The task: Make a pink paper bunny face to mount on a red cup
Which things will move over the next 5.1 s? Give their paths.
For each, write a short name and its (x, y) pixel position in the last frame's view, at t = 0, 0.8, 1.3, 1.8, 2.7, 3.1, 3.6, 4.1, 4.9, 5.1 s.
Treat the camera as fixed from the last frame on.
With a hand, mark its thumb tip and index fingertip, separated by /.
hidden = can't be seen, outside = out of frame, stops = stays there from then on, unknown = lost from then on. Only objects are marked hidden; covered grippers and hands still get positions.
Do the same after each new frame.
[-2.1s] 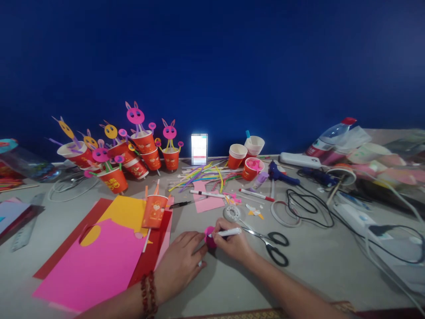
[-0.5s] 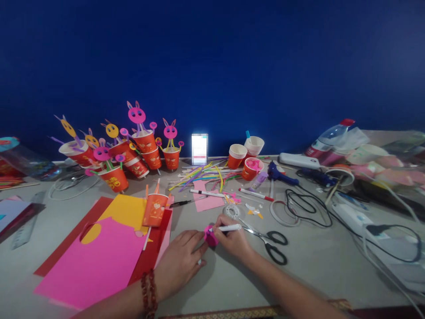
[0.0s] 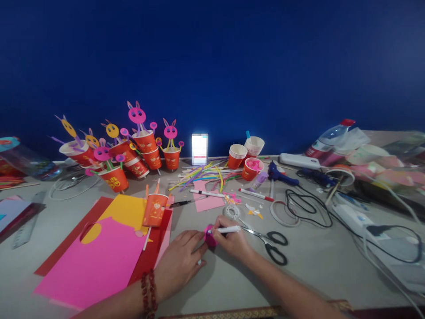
white marker with blue tip: (226, 229) (226, 229) (226, 230) (226, 230) (226, 229) (230, 227) (235, 228) (234, 228) stops
right hand: (214, 230)/(216, 234) (215, 230)/(218, 235) (215, 230)/(217, 235) (216, 230)/(218, 234) (216, 229)/(218, 235) (218, 226)/(221, 232) (223, 228)/(225, 233) stops

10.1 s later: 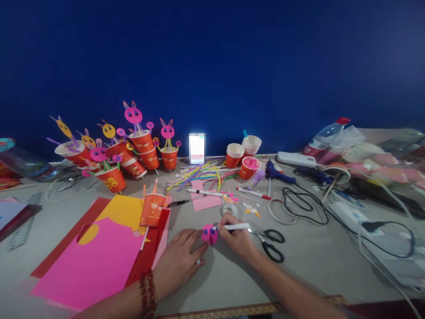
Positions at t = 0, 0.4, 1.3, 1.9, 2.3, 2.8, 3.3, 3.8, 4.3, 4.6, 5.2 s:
white marker with blue tip: (232, 227) (231, 223) (222, 226) (223, 226) (223, 226) (223, 227) (223, 226) (224, 226) (225, 226) stops
right hand: (219, 225)/(222, 231) (219, 225)/(221, 227) (213, 228)/(213, 232) (214, 227)/(215, 231) (215, 229)/(215, 232) (214, 230)/(215, 234) (215, 228)/(216, 232) stops

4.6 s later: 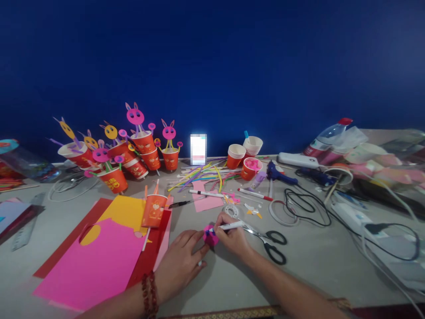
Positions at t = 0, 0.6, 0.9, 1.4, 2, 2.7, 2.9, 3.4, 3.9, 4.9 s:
right hand: (218, 229)/(219, 233) (218, 229)/(219, 232) (218, 227)/(219, 230) (218, 221)/(218, 223) (222, 223)/(222, 226) (215, 231)/(215, 235) stops

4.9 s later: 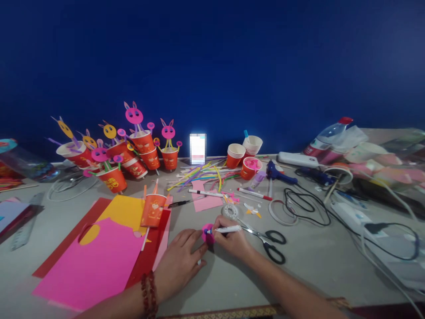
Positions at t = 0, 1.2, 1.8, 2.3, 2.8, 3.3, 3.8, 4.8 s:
white marker with blue tip: (224, 229) (233, 247) (216, 268) (227, 265) (265, 223) (252, 211) stops
black pen: (177, 204) (177, 204) (177, 204) (177, 204) (183, 204) (190, 208) (228, 230) (226, 224)
left hand: (202, 259)/(209, 245) (198, 251)/(205, 247) (191, 268)/(199, 263) (198, 244)/(204, 253) (179, 205)/(181, 207) (183, 215)/(186, 214) (207, 241)/(211, 243) (203, 256)/(207, 251)
right hand: (217, 232)/(215, 236) (217, 246)/(221, 249) (199, 270)/(203, 272) (203, 263)/(207, 263) (260, 218)/(246, 211) (241, 227)/(232, 216) (214, 230)/(219, 240) (214, 227)/(213, 228)

